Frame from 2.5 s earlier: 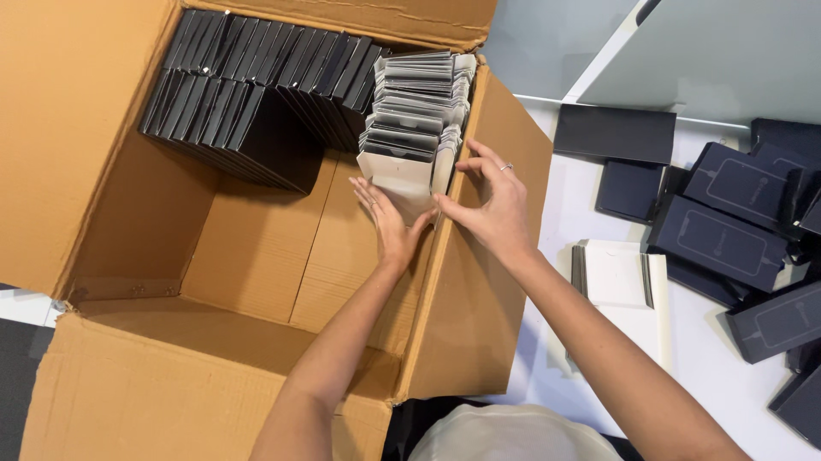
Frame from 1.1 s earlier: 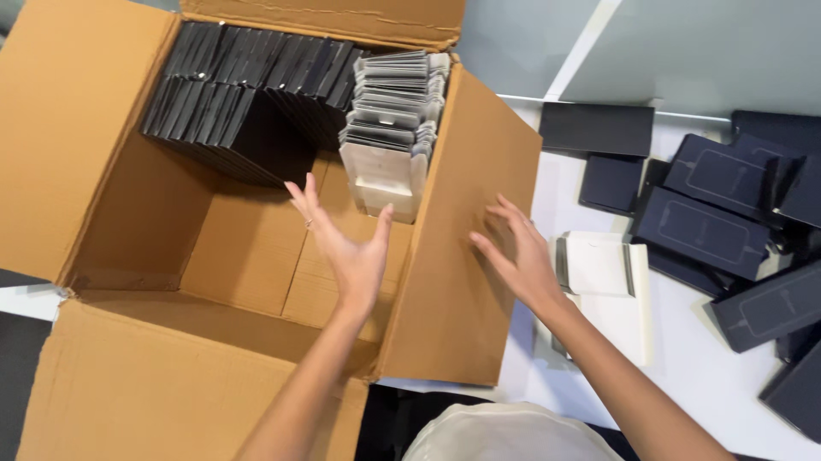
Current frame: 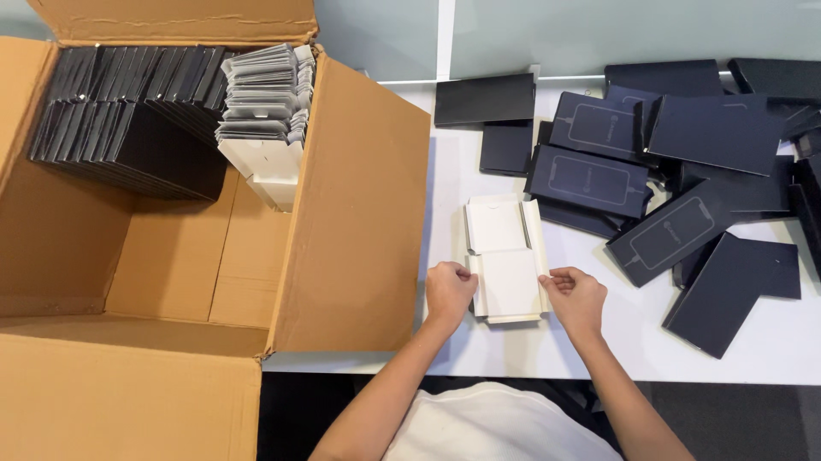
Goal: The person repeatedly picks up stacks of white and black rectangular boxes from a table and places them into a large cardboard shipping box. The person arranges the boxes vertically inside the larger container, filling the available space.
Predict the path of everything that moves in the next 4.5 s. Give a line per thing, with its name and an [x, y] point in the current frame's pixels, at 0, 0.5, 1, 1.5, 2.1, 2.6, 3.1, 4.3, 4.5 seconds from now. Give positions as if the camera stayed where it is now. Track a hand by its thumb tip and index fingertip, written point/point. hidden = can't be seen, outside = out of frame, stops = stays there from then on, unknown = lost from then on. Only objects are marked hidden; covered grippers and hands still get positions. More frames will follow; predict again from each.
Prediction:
white cardboard insert: [504, 256] [508, 256] [510, 241] [430, 179] [205, 157] [252, 180] [260, 182] stops
left hand: [472, 276]/[468, 275] [472, 278]/[470, 279] [471, 269]/[466, 268] [372, 227]/[368, 220] [165, 192]/[163, 184] [241, 195]/[242, 197] [250, 194]/[247, 197] [282, 191]/[241, 191] [287, 188]/[244, 191]
right hand: [543, 277]/[552, 275] [552, 276]/[557, 277] [557, 262]/[565, 263] [475, 211]/[483, 199] [249, 197]/[249, 166] [253, 175]/[259, 152] [257, 172]/[256, 145] [268, 169]/[265, 139] [267, 171]/[267, 138]

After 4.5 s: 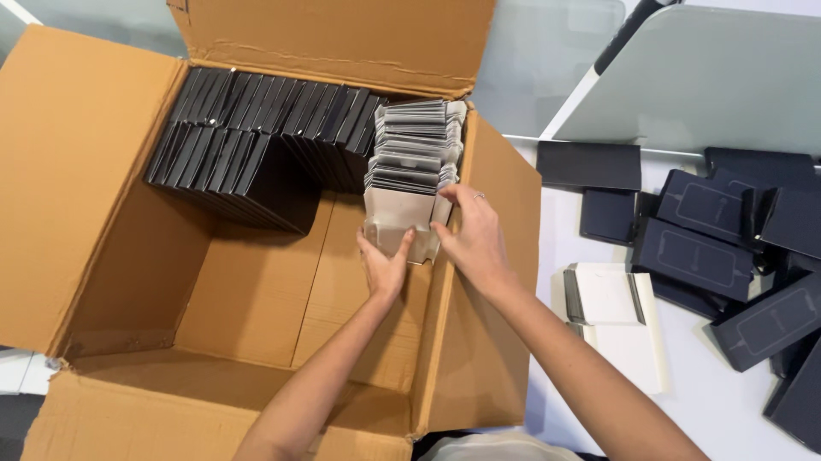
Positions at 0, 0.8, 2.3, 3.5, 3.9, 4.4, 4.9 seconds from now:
white cardboard insert: [403, 224] [419, 231] [419, 231] hidden hidden hidden hidden
white cardboard insert: [616, 325] [616, 325] [614, 333] [434, 239] [390, 222] stops
left hand: [415, 233]/[357, 227] [563, 328]/[561, 308] [586, 350]/[579, 348] [361, 286]/[353, 276] [345, 245]/[341, 241] [360, 225]/[353, 228] [360, 227]/[354, 232]
right hand: [434, 226]/[444, 194] [623, 331]/[625, 319] [657, 356]/[660, 350] [511, 299]/[519, 277] [434, 241]/[444, 220] [414, 220]/[420, 190] [418, 204]/[420, 191]

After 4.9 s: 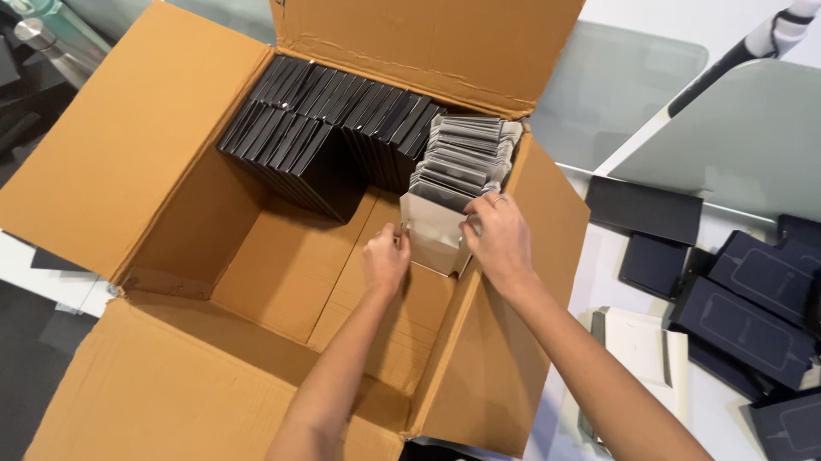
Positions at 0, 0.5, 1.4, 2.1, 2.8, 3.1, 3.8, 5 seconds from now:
white cardboard insert: [643, 371] [643, 371] [643, 371] [631, 376] [631, 376] [635, 378] [673, 370] [424, 224]
left hand: [404, 233]/[397, 237] [408, 240]/[401, 251] [461, 253]/[447, 250] [616, 390]/[606, 373] [607, 390]/[602, 382] [607, 392]/[603, 384] [643, 391]/[632, 384] [387, 233]/[383, 226]
right hand: [465, 225]/[470, 213] [467, 219]/[485, 213] [615, 360]/[622, 351] [700, 425]/[709, 420] [696, 421]/[701, 420] [702, 424]/[704, 425] [746, 416]/[752, 414] [456, 256]/[465, 231]

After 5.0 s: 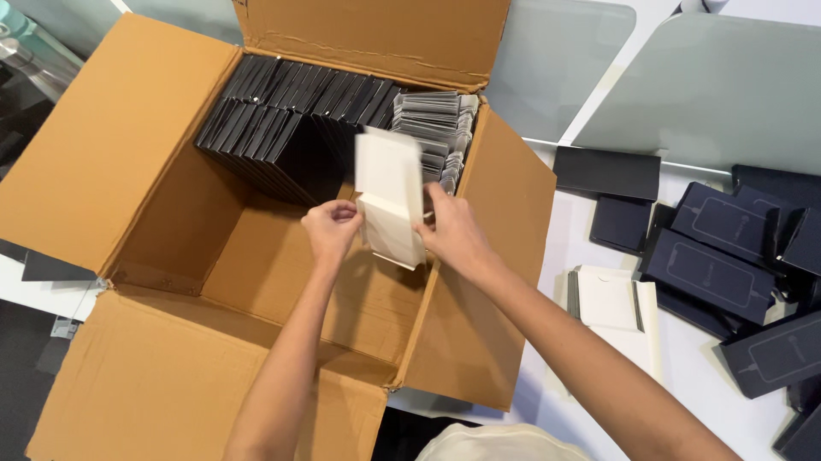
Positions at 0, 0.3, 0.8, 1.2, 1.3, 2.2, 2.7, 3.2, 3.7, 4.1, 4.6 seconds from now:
white cardboard insert: [391, 199] [397, 203] [401, 214] [403, 210] [405, 210] [403, 201] [406, 194] [411, 197] [412, 205] stops
left hand: [359, 212]/[355, 206] [373, 211]/[369, 208] [379, 213]/[374, 213] [382, 213]/[379, 212] [384, 211]/[380, 211] [433, 235]/[380, 209] [431, 225]/[381, 201] [436, 229]/[384, 218] [501, 276]/[498, 264] [576, 337]/[564, 327] [572, 345]/[567, 341]
right hand: [418, 221]/[424, 198] [419, 204]/[432, 178] [422, 208]/[427, 194] [432, 199]/[429, 184] [432, 198]/[426, 181] [435, 186]/[431, 177] [434, 191]/[436, 165] [441, 212]/[451, 191] [604, 328]/[610, 319] [649, 361]/[659, 352] [650, 361]/[655, 359]

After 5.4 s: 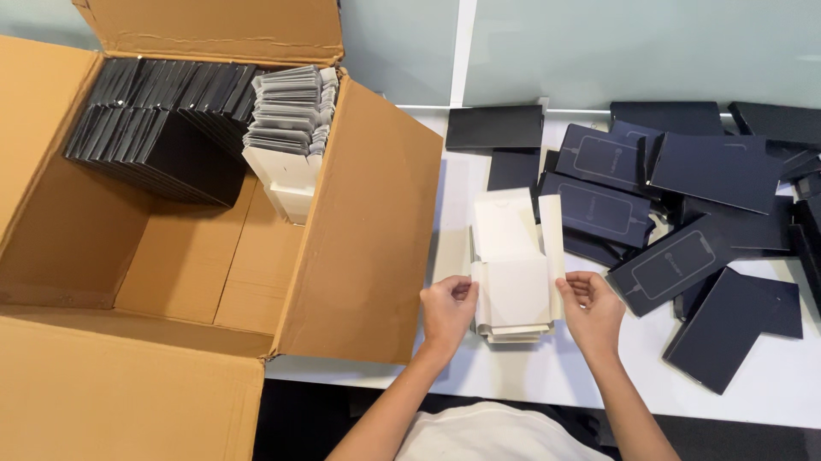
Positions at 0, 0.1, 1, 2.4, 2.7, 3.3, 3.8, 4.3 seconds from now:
white cardboard insert: [516, 260] [511, 256] [231, 163] [287, 190] [287, 187] [294, 189] [286, 188] [286, 188]
left hand: [475, 284]/[471, 282] [469, 279]/[465, 276] [172, 197]/[163, 186] [274, 202]/[271, 204] [294, 193]/[291, 210] [293, 190]/[283, 204] [324, 228]/[316, 211] [476, 300]/[469, 291]
right hand: [560, 281]/[566, 277] [558, 277]/[563, 271] [285, 206]/[297, 184] [301, 167]/[300, 150] [308, 162]/[309, 144] [332, 227]/[345, 211] [495, 276]/[503, 273] [546, 307]/[559, 299]

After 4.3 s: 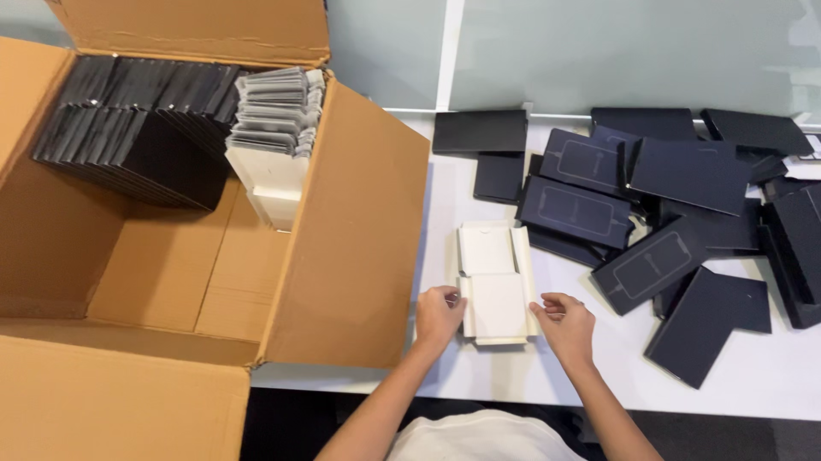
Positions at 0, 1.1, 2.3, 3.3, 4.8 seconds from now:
white cardboard insert: [494, 279] [498, 281] [308, 152] [261, 183] [269, 178]
left hand: [464, 300]/[456, 292] [463, 302]/[460, 296] [241, 202]/[229, 182] [242, 200]/[240, 200] [285, 186]/[283, 196]
right hand: [532, 305]/[544, 298] [540, 306]/[545, 304] [369, 210]/[376, 194] [267, 170]/[268, 146] [277, 176]/[287, 157]

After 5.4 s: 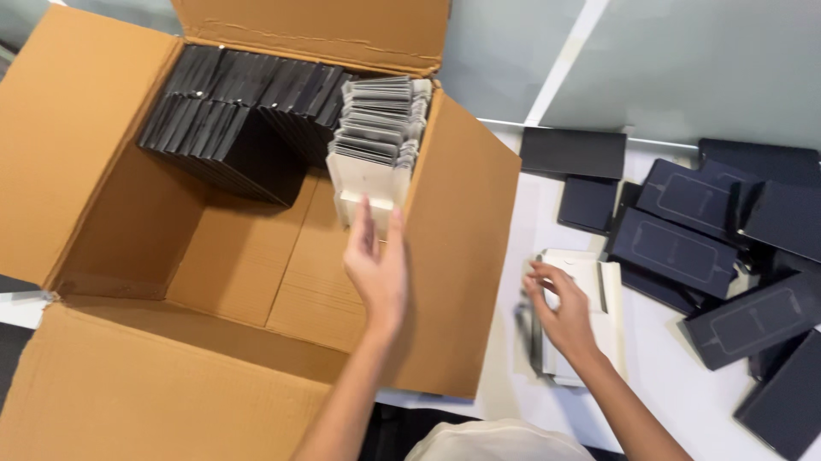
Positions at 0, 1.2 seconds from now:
left hand: [395, 217]/[363, 202] [544, 333]/[541, 331]
right hand: [528, 282]/[531, 274] [627, 345]/[629, 343]

